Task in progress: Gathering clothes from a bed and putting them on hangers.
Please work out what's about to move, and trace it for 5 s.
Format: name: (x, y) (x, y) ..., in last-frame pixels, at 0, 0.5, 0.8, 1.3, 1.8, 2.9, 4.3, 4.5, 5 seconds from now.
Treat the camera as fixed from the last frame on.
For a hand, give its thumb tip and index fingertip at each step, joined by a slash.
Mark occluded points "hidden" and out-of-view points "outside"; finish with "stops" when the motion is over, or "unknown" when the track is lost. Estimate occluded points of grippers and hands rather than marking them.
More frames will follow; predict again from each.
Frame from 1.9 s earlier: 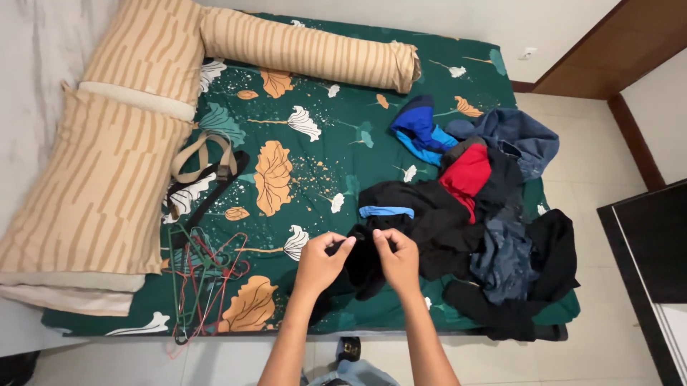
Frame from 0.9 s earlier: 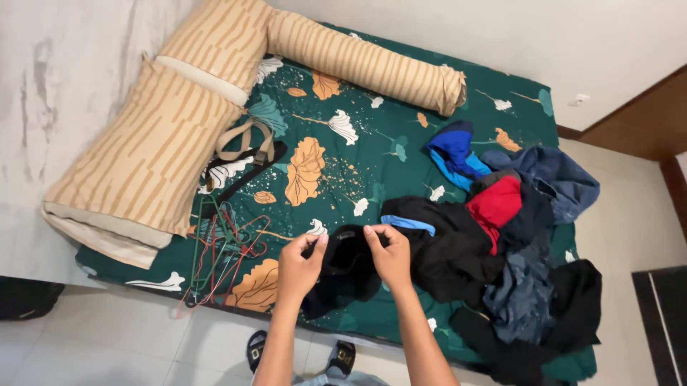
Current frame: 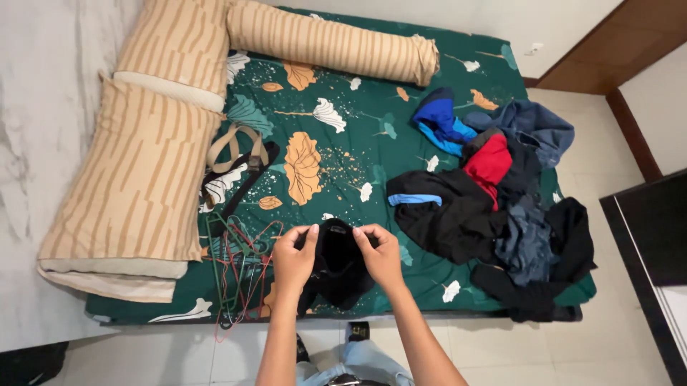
black T-shirt with grey print: (337, 268) (351, 258) (358, 257) (356, 264) (316, 259) (312, 257) (301, 260) (299, 259) (304, 252)
green plastic hanger: (230, 263) (230, 263) (230, 263) (230, 263) (230, 263) (230, 263) (230, 250) (229, 249) (236, 243)
left hand: (315, 227)/(313, 231) (326, 222)/(325, 224) (326, 219)/(324, 223) (327, 231)/(326, 237) (283, 248)/(284, 254) (271, 269)/(268, 272) (245, 255)/(244, 255) (245, 256)/(245, 255) (253, 250)/(252, 249)
right hand: (356, 230)/(356, 236) (356, 210)/(355, 215) (364, 206)/(362, 211) (358, 216)/(356, 220) (323, 233)/(324, 238) (277, 263)/(278, 261) (251, 257)/(252, 260) (250, 257)/(249, 261) (262, 254)/(258, 257)

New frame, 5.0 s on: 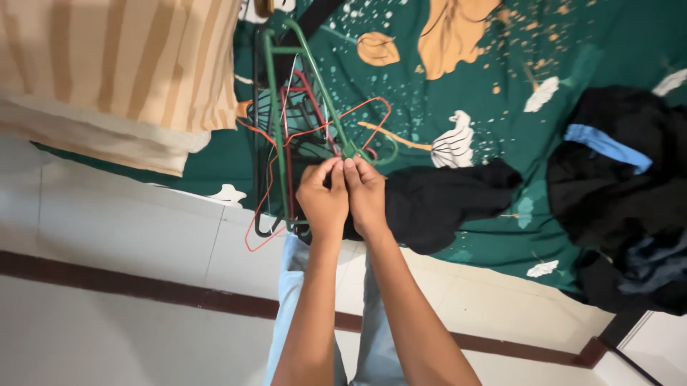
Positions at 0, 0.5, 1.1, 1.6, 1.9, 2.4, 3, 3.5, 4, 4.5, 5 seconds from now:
black T-shirt with grey print: (424, 204) (473, 236) (501, 311) (572, 366) outside outside outside outside outside outside outside
green plastic hanger: (307, 131) (399, 155) (521, 177) outside outside outside outside outside outside outside outside
left hand: (339, 163)/(336, 159) (414, 206)/(410, 202) (549, 268)/(545, 257) outside outside outside outside outside outside outside outside
right hand: (346, 165)/(337, 166) (419, 196)/(403, 188) (527, 237)/(508, 220) (663, 265)/(641, 246) outside outside outside outside outside outside outside

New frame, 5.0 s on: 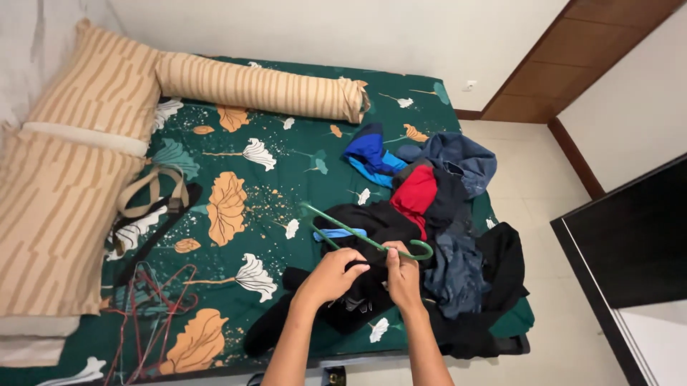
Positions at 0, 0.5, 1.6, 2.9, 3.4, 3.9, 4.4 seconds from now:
black T-shirt with grey print: (343, 300) (356, 294) (302, 285) (305, 296) (307, 292) (305, 282) (309, 290)
green plastic hanger: (367, 241) (380, 239) (393, 258) (403, 271) (389, 263) (398, 259) (396, 261)
left hand: (365, 267)/(363, 265) (379, 263)/(376, 258) (305, 230)/(303, 227) (330, 260)/(335, 254) (330, 248)/(332, 236) (318, 236)/(319, 223) (331, 253)/(334, 242)
right hand: (391, 248)/(382, 252) (405, 244)/(392, 250) (413, 248)/(411, 257) (398, 262)/(402, 265) (404, 250)/(403, 258) (421, 244)/(412, 252) (417, 248)/(413, 254)

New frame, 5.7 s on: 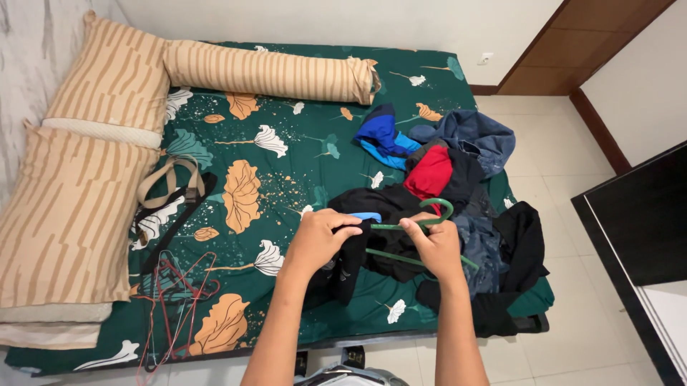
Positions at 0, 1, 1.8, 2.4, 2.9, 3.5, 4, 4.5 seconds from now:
black T-shirt with grey print: (337, 270) (340, 268) (333, 273) (317, 272) (328, 272) (343, 264) (340, 260) (340, 258)
green plastic hanger: (408, 236) (397, 232) (396, 233) (394, 234) (375, 217) (374, 199) (362, 196) (361, 197)
left hand: (357, 232)/(357, 221) (365, 230)/(366, 219) (374, 231)/(373, 221) (377, 234)/(378, 222) (360, 219)/(361, 205) (358, 203)/(355, 188) (351, 196)/(346, 191) (352, 195)/(345, 190)
right hand: (403, 222)/(406, 228) (392, 212)/(384, 219) (403, 202)/(383, 216) (404, 203)/(381, 217) (408, 208)/(421, 192) (385, 216)/(388, 203) (393, 207)/(405, 200) (368, 231)/(364, 239)

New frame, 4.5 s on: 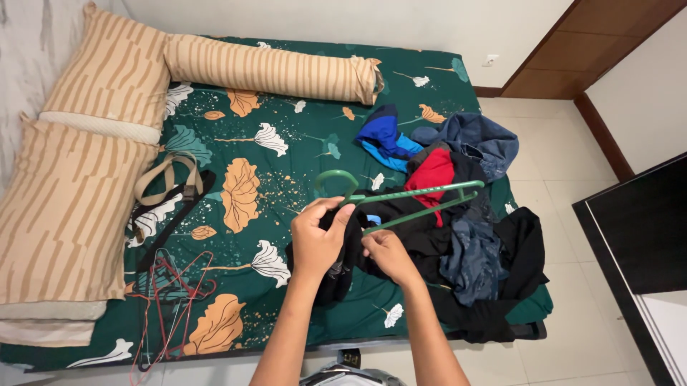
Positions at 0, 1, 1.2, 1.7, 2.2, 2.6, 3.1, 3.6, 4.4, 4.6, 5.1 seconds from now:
black T-shirt with grey print: (337, 266) (334, 252) (325, 256) (307, 255) (315, 261) (333, 254) (357, 254) (379, 257) (353, 258) (357, 254) (358, 250)
green plastic hanger: (360, 207) (344, 201) (332, 209) (308, 216) (316, 224) (340, 216) (371, 219) (392, 216) (354, 221) (361, 220) (356, 212)
left hand: (350, 205)/(343, 199) (335, 198)/(328, 193) (321, 206)/(313, 199) (294, 218)/(290, 210) (302, 228)/(299, 218) (329, 219)/(324, 212) (358, 223)/(353, 212) (384, 222)/(377, 215) (349, 228)/(341, 220) (355, 225)/(348, 217) (355, 214)/(349, 206)
right hand: (366, 238)/(362, 245) (411, 232)/(401, 223) (410, 224)/(403, 226) (405, 227)/(392, 227) (418, 226)/(406, 226) (429, 223)/(417, 221) (426, 223)/(425, 212) (445, 221)/(448, 210) (408, 212)/(406, 206) (408, 209)/(407, 214) (409, 203)/(404, 206)

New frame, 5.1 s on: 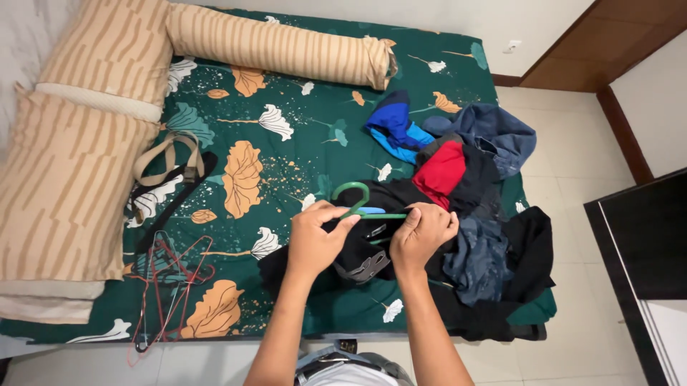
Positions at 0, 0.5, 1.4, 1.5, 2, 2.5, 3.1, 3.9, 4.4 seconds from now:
black T-shirt with grey print: (356, 255) (335, 245) (317, 246) (316, 249) (324, 267) (337, 293) (347, 290) (338, 274) (332, 280)
green plastic hanger: (356, 214) (347, 201) (331, 206) (329, 206) (336, 224) (350, 248) (365, 231) (351, 228) (342, 230)
left hand: (355, 217)/(349, 208) (343, 205)/(337, 197) (325, 211)/(322, 201) (324, 211)/(322, 203) (330, 230)/(325, 219) (346, 259)/(342, 249) (319, 249)/(319, 235) (324, 237)/(325, 231) (313, 240)/(314, 234)
right hand: (414, 207)/(409, 209) (373, 195)/(370, 197) (355, 206)/(354, 210) (356, 208)/(355, 211) (376, 246)/(364, 225) (371, 263)/(365, 247) (396, 241)/(395, 230) (384, 243)/(383, 230) (400, 246)/(398, 233)

